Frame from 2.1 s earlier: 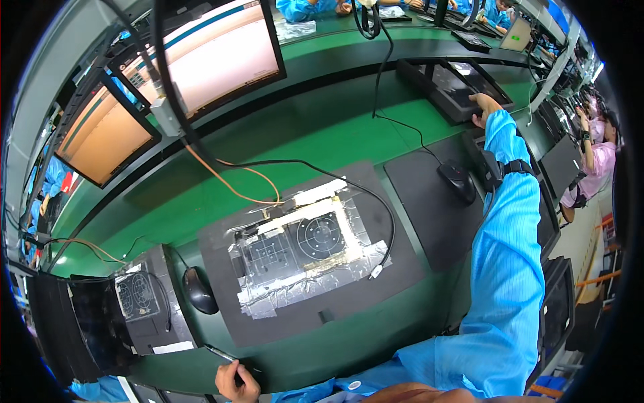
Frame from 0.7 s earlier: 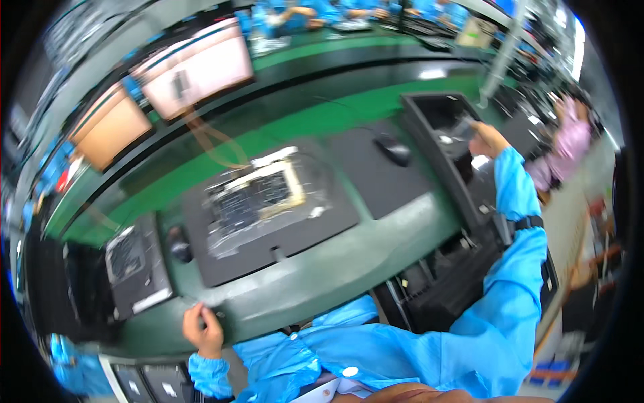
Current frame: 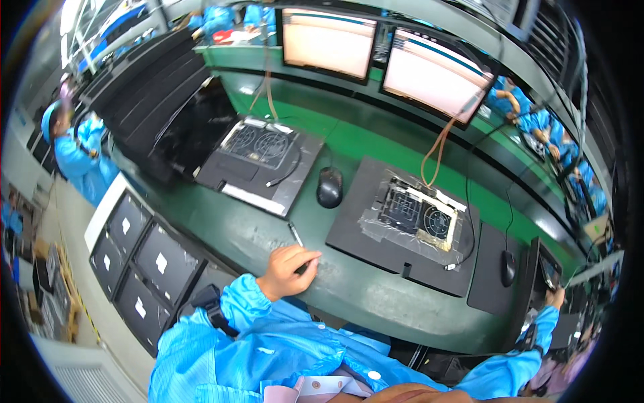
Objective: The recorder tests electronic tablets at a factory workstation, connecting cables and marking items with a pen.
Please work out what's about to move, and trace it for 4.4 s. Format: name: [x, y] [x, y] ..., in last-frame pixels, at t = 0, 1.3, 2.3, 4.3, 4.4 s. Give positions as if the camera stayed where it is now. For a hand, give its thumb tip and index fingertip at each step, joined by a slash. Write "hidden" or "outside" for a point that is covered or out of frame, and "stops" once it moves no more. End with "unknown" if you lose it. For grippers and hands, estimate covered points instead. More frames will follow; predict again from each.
black tablet: [548, 269] [229, 294] [237, 295] [261, 142] [260, 143]
black pen: [297, 237] hidden hidden [310, 245] [310, 245]
black cable with dark plug: [274, 182] [253, 266] [259, 260] [313, 166] [313, 166]
left hand: [317, 259]/[322, 253] [205, 308]/[211, 294] [222, 302]/[227, 296] [238, 173]/[229, 144] [243, 174]/[233, 143]
right hand: [554, 285]/[553, 281] [268, 269]/[254, 259] [268, 273]/[272, 269] [447, 210]/[458, 196] [475, 218]/[488, 207]

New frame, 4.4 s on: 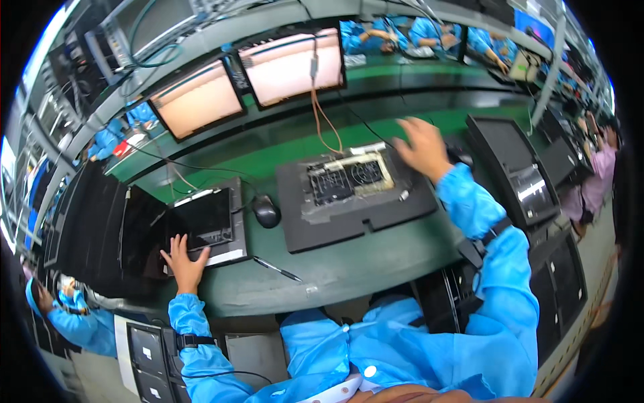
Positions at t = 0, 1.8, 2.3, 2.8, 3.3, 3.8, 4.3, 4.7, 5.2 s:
black tablet: [531, 190] [533, 191] [513, 187] [468, 180] [294, 298] [245, 269] [226, 277] [230, 282] [234, 288]
black cable with white plug: [404, 194] [404, 194] [404, 194] [404, 194] [404, 194] [404, 194] [414, 198] [287, 260] [286, 269]
left hand: [206, 252]/[183, 235] [223, 225]/[215, 219] [234, 232]/[227, 226] [400, 278]/[379, 230] [307, 319]/[307, 306] [238, 293]/[239, 277] [221, 301]/[222, 285] [226, 305]/[224, 287] [230, 306]/[232, 289]
right hand: [397, 140]/[399, 122] [513, 175]/[515, 165] unknown

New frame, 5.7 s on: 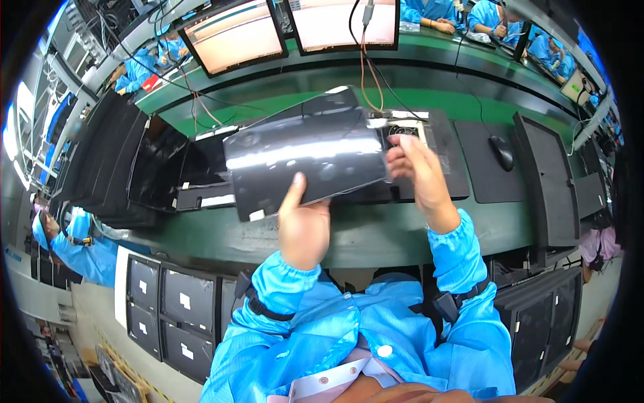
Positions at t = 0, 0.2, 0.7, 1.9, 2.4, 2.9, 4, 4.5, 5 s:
black foam tray: [548, 186] [548, 186] [548, 186] [548, 186] [548, 186] [548, 186] [548, 186] [548, 186] [547, 173]
black tablet: [305, 153] [371, 130] [396, 144] [405, 139] [390, 144] stops
black pen: [284, 217] [284, 217] [284, 217] [284, 217] [284, 217] [282, 215] [279, 236] [269, 213] [279, 212]
black cable with white plug: [390, 151] [413, 147] [449, 140] stops
black foam tray holding two tablets: [188, 324] [188, 324] [188, 324] [188, 324] [188, 324] [189, 329] [157, 313] [144, 312] [144, 312]
left hand: [298, 176]/[303, 163] [383, 162]/[394, 171] [369, 183]/[349, 142] [386, 176]/[368, 143] [231, 299]/[227, 284] [230, 350]/[205, 348] [193, 331]/[176, 326] [178, 308]/[168, 302] [287, 248]/[287, 237]
right hand: [397, 142]/[392, 146] [438, 140]/[424, 135] [441, 146]/[433, 147] [463, 137]/[462, 131] [323, 240]/[315, 230] [296, 215]/[303, 211] [279, 228]/[267, 219] [286, 221]/[295, 215] [534, 203]/[544, 200]

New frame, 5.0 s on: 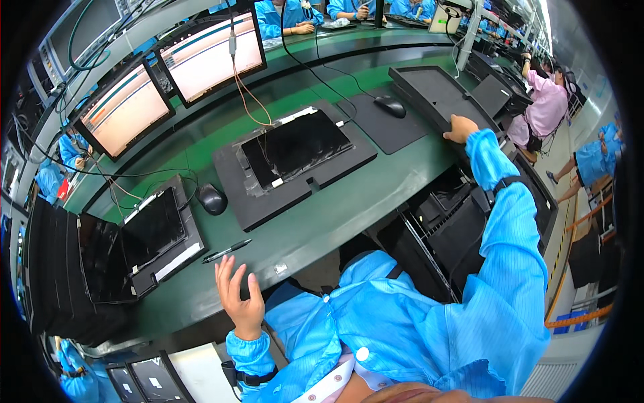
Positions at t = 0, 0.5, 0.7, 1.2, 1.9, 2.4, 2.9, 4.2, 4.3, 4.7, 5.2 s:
black foam tray: [443, 101] [185, 190] [176, 388] outside outside outside [207, 400] stops
left hand: [250, 278]/[245, 268] [277, 322]/[265, 310] [338, 382]/[332, 367] [276, 383]/[244, 393] [247, 368]/[215, 370] [194, 334]/[175, 348] [186, 338]/[166, 349] [185, 344]/[165, 355] stops
right hand: [445, 132]/[453, 124] [371, 207]/[363, 207] [275, 313]/[266, 322] [240, 342]/[234, 350] [246, 357]/[228, 360] [292, 272]/[264, 244] [296, 263]/[280, 249] [294, 259]/[281, 249] [292, 261]/[281, 250] [290, 265]/[280, 252] [288, 265]/[279, 252]

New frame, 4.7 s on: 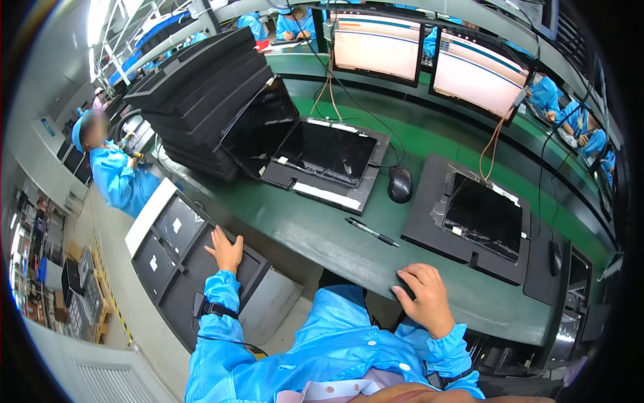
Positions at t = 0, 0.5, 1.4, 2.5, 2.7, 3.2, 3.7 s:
left hand: [240, 238]/[216, 226] [238, 236]/[216, 226] [244, 236]/[219, 227] [236, 238]/[214, 229] [240, 236]/[217, 226] [239, 234]/[216, 225] [223, 226]/[219, 219]
right hand: [397, 290]/[404, 275] [397, 288]/[403, 274] [409, 288]/[410, 275] [398, 285]/[405, 271] [399, 290]/[406, 273] [390, 235]/[390, 194] [376, 171]/[381, 162]

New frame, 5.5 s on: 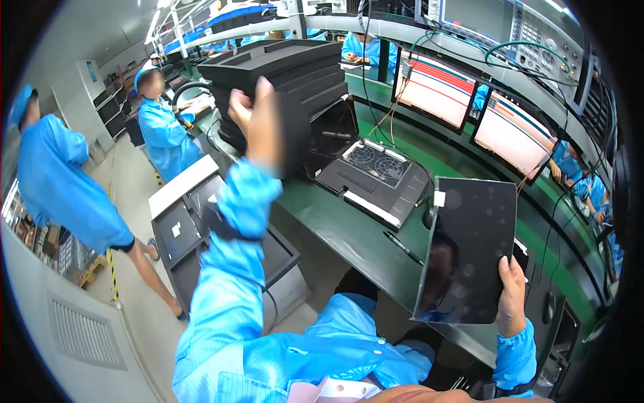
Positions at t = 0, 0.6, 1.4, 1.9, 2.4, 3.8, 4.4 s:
black tablet: [468, 252] [532, 305] hidden hidden hidden hidden hidden
black tablet: [520, 257] [520, 257] [520, 257] [520, 257] [520, 257] [401, 210] [245, 254]
black foam tray: [272, 58] [308, 80] hidden hidden hidden hidden hidden
left hand: [266, 87]/[244, 93] [218, 169]/[224, 158] outside outside [468, 328]/[473, 324] [388, 236]/[384, 225] [224, 260]/[225, 252]
right hand: [503, 257]/[491, 248] [550, 334]/[542, 324] unknown

